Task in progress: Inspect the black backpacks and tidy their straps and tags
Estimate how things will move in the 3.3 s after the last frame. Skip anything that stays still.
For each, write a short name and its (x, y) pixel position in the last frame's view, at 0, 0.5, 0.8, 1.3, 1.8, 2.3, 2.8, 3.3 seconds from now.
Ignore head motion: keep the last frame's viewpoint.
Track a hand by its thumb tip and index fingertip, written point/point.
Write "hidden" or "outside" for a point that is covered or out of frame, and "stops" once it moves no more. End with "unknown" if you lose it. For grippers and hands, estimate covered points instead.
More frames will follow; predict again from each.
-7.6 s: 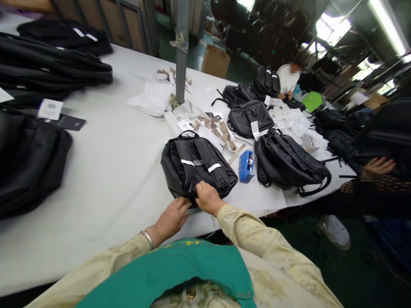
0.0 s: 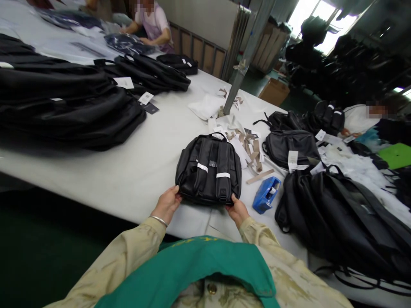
right hand: (231, 192)/(228, 191) (232, 193)/(230, 190) (232, 193)/(230, 191) (232, 196)/(229, 201) (191, 199)/(188, 186) (195, 190)/(195, 183) (191, 190)/(190, 187) (204, 215)/(204, 209)

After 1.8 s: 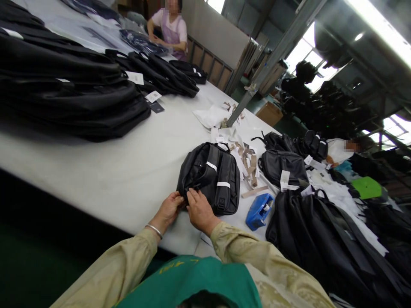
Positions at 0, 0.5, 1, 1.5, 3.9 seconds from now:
left hand: (185, 200)/(183, 195) (183, 208)/(187, 199) (184, 206)/(185, 202) (192, 195)/(189, 195) (189, 154)/(190, 152)
right hand: (188, 208)/(187, 194) (192, 198)/(192, 192) (188, 198)/(187, 195) (200, 227)/(200, 221) (240, 175)/(239, 173)

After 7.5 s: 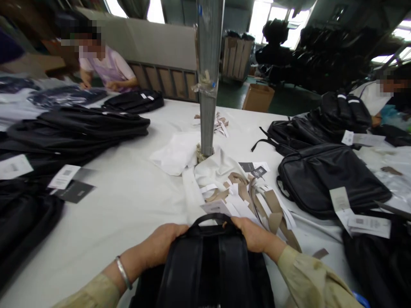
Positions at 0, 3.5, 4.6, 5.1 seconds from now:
black backpack with white strap bands: (204, 269) hidden outside outside
right hand: (229, 244)/(222, 233) outside/(248, 284) outside outside

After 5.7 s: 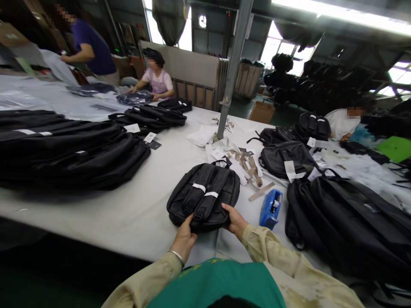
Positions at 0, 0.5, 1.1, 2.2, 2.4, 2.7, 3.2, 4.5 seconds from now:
black backpack with white strap bands: (204, 197) (199, 207) (195, 207) (197, 205) (199, 205) (199, 207) (198, 205) (186, 203)
left hand: (195, 214)/(195, 210) (183, 232)/(182, 235) (170, 221)/(183, 220) (170, 224)/(182, 221) (170, 231)/(174, 217) (175, 230)/(171, 229) (182, 213)/(183, 204) (187, 211)/(184, 209)
right hand: (222, 205)/(218, 207) (220, 217)/(218, 217) (217, 240)/(216, 224) (216, 249)/(216, 225) (217, 248)/(216, 226) (218, 246)/(217, 225) (216, 253)/(213, 230) unknown

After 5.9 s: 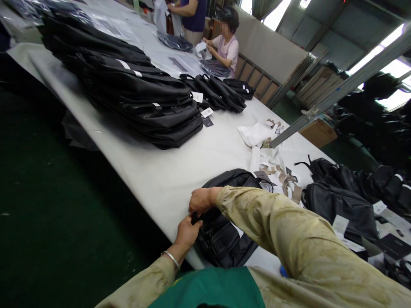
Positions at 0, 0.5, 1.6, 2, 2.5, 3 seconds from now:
black backpack with white strap bands: (226, 224) (224, 219) (232, 212) (244, 209) (254, 208) (265, 215)
left hand: (200, 220)/(200, 215) (198, 217)/(194, 219) (201, 218)/(199, 216) (218, 214)/(220, 210) (236, 210)/(234, 202) unknown
right hand: (198, 217)/(196, 214) (182, 211)/(186, 208) (268, 238)/(264, 237) (252, 243)/(249, 239) (275, 235)/(268, 236) (265, 252)/(275, 239)

